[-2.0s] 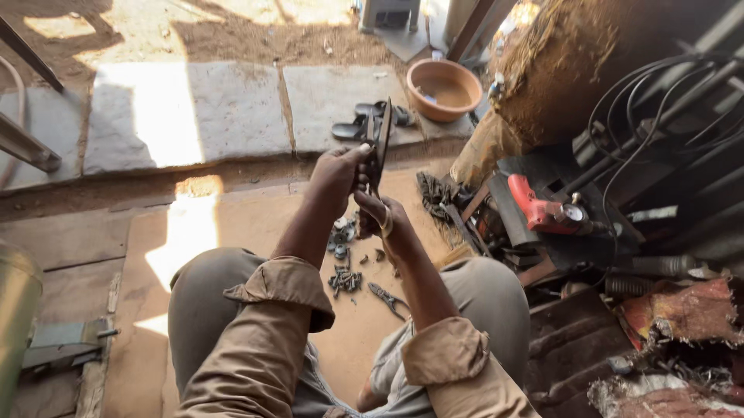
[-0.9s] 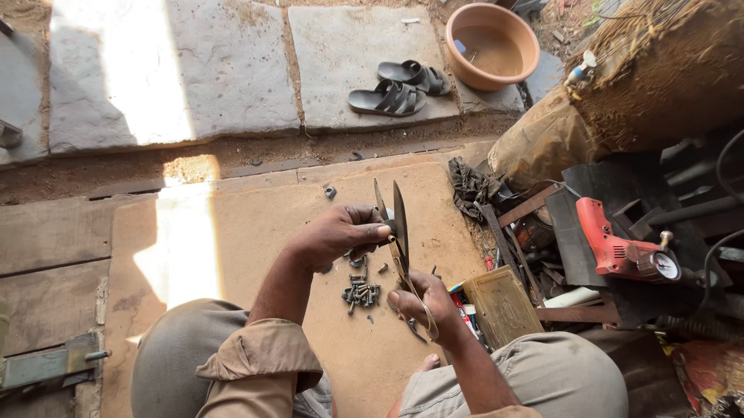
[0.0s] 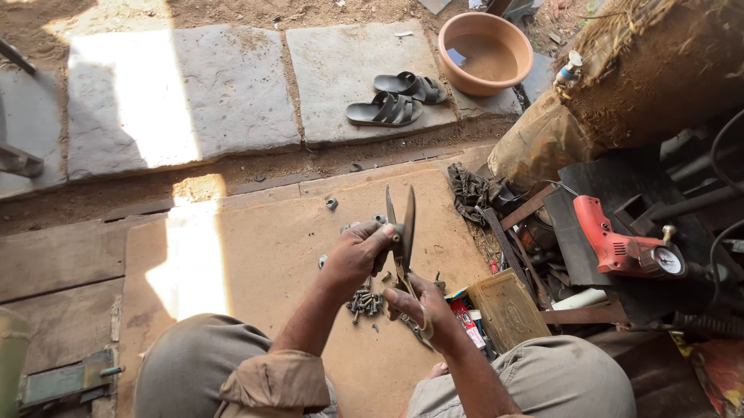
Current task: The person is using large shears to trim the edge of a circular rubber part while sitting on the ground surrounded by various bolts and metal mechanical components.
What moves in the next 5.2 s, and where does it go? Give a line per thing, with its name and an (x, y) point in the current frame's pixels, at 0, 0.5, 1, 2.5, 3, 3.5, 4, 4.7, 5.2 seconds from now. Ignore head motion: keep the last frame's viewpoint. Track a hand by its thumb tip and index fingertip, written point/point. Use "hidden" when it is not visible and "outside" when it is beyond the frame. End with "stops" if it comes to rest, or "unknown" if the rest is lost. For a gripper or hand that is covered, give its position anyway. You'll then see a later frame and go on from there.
left hand: (392, 227)/(401, 242) (384, 232)/(386, 245) (383, 222)/(390, 234) (405, 238)/(401, 226) (392, 238)/(389, 226) (391, 242)/(391, 235) (386, 238)/(386, 233) (396, 247)/(393, 244) (385, 245)/(383, 246)
right hand: (389, 292)/(388, 292) (390, 301)/(393, 307) (390, 295)/(396, 301) (397, 286)/(399, 292) (381, 292)/(382, 294) (386, 288)/(381, 291) (385, 290)/(387, 297) stops

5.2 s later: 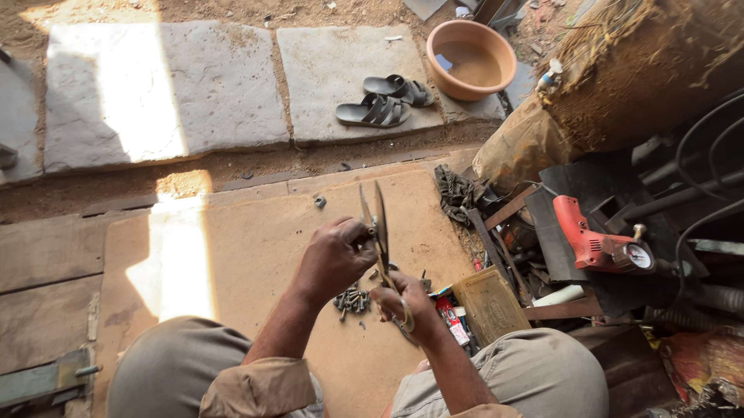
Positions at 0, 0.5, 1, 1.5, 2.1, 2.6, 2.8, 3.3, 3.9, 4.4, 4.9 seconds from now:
large metal shears with brass handles: (382, 258) (383, 252) (386, 263) (377, 257) (460, 220) (473, 228) (473, 230) (452, 223) (387, 237) (380, 248) (382, 249)
round dark rubber valve part: (371, 231) (373, 228) (376, 238) (348, 237) (352, 264) stops
round dark rubber valve part: hidden hidden hidden hidden (398, 267) (398, 267) (400, 267) (395, 221) (362, 204) (373, 217) (376, 222)
left hand: (372, 242)/(370, 242) (373, 233)/(369, 231) (380, 244)/(375, 247) (355, 234)/(353, 231) (351, 283)/(346, 277) (374, 293)/(379, 286) (390, 288)/(395, 285) (384, 225)/(387, 222) (348, 200)/(356, 191) (364, 206)/(369, 209) (367, 210)/(369, 214)
right hand: (374, 291)/(378, 294) (370, 289)/(376, 292) (373, 289)/(371, 291) (370, 283)/(376, 288) (444, 241)/(444, 254) (457, 247)/(454, 262) (456, 247)/(454, 260) (435, 236)/(434, 251) (384, 257)/(373, 271) (377, 268)/(361, 282) (383, 271)/(367, 282)

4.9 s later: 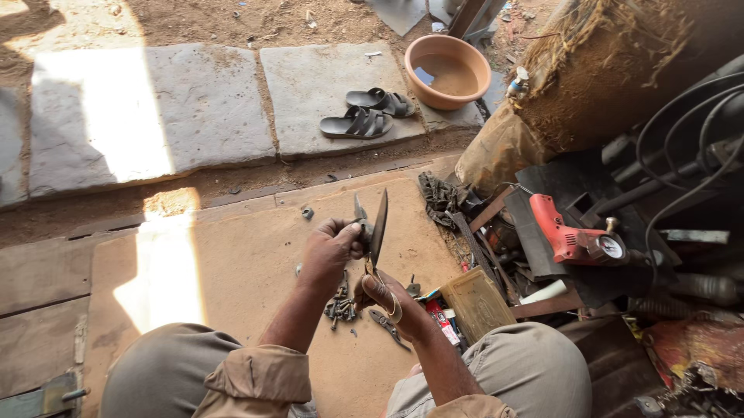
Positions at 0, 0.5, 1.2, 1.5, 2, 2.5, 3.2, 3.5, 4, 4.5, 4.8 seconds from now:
left hand: (356, 224)/(358, 228) (351, 220)/(354, 226) (361, 224)/(365, 234) (359, 222)/(365, 233) (357, 229)/(361, 236) (356, 221)/(359, 232) (355, 234)/(354, 241) (355, 222)/(359, 234) (362, 226)/(366, 233) (365, 232)/(366, 240) (352, 231)/(353, 237)
right hand: (372, 281)/(358, 293) (362, 286)/(365, 298) (368, 285)/(365, 293) (368, 294)/(369, 298) (368, 291)/(367, 297) (362, 291)/(366, 297) (366, 301)/(368, 303) (365, 292)/(369, 295) (364, 290)/(368, 294) (372, 292)/(373, 300) (365, 297)/(367, 300)

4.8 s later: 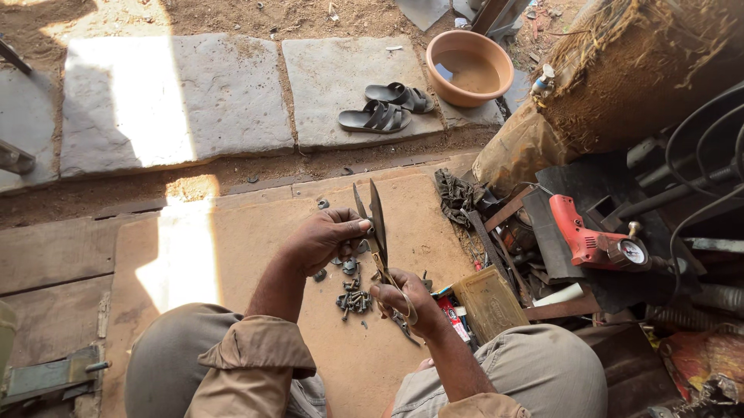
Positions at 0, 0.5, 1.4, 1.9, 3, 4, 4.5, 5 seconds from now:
large metal shears with brass handles: (380, 255) (389, 253) (379, 254) (389, 251) (395, 247) (391, 250) (387, 249) (384, 252)
round dark rubber valve part: (369, 229) (381, 223) (368, 225) (381, 222) (388, 215) (385, 224) (378, 219) (378, 227)
left hand: (365, 222)/(365, 229) (374, 217)/(381, 232) (366, 218)/(364, 232) (374, 219)/(379, 229) (384, 226)/(375, 221) (385, 234)/(386, 232) (377, 229)/(374, 215) (379, 233)/(377, 233)
right hand: (375, 289)/(377, 292) (374, 278)/(377, 284) (372, 290)/(376, 292) (375, 279)/(378, 284) (382, 273)/(383, 281) (381, 277)/(381, 284) stops

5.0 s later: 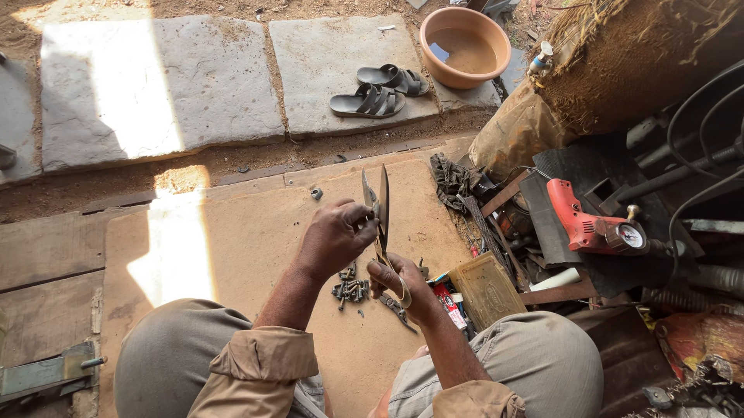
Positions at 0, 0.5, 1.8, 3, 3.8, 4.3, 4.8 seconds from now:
large metal shears with brass handles: (380, 240) (381, 241) (381, 236) (446, 211) (476, 207) (456, 202) (383, 225)
round dark rubber valve part: (373, 215) (372, 213) (371, 212) (337, 251) hidden hidden hidden
round dark rubber valve part: hidden hidden hidden hidden (413, 280) (388, 250) (353, 197)
left hand: (375, 221)/(373, 221) (373, 223)/(370, 225) (371, 221)/(365, 227) (343, 262)/(339, 258) (403, 289)/(410, 286) (381, 249)/(381, 252) (342, 199)/(347, 194)
right hand: (373, 266)/(372, 276) (373, 269)/(376, 278) (371, 269)/(378, 277) (427, 234)/(428, 243) (458, 225)/(456, 236) (437, 218)/(437, 230) (384, 245)/(375, 256)

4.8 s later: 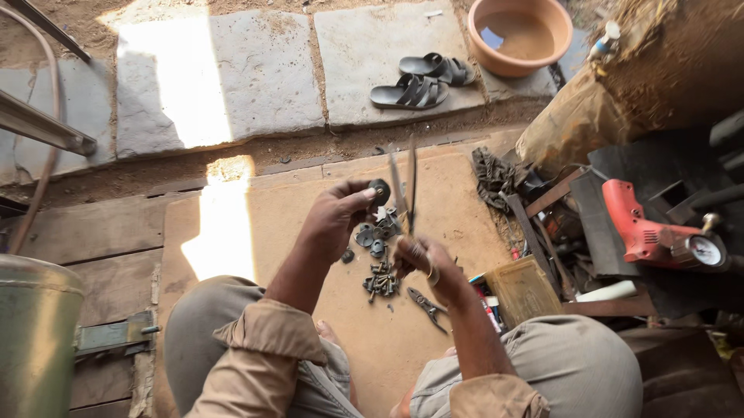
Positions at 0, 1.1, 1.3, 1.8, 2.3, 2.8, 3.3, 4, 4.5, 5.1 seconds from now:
large metal shears with brass handles: (407, 221) (389, 238) (391, 241) (399, 239) (403, 241) (399, 246) (394, 236) (400, 242) (397, 235) (402, 232)
round dark rubber valve part: (378, 192) (380, 202) (384, 209) (392, 210) (396, 216) (394, 222) (385, 212) (396, 219) (386, 203) (394, 202)
left hand: (366, 193)/(372, 188) (373, 197)/(375, 203) (381, 201)/(385, 212) (385, 199)/(389, 210) (388, 208)/(393, 217) (388, 213)/(393, 217) (379, 203)/(377, 212) (393, 209)/(397, 226) (381, 197)/(379, 212) (388, 200)/(393, 209)
right hand: (406, 241)/(397, 252) (377, 267)/(385, 277) (381, 267)/(379, 277) (387, 268)/(389, 276) (393, 267)/(393, 275) (389, 272)/(386, 276) (385, 273)/(392, 277) (389, 267)/(386, 269) (388, 269)/(393, 272) (392, 258)/(393, 267)

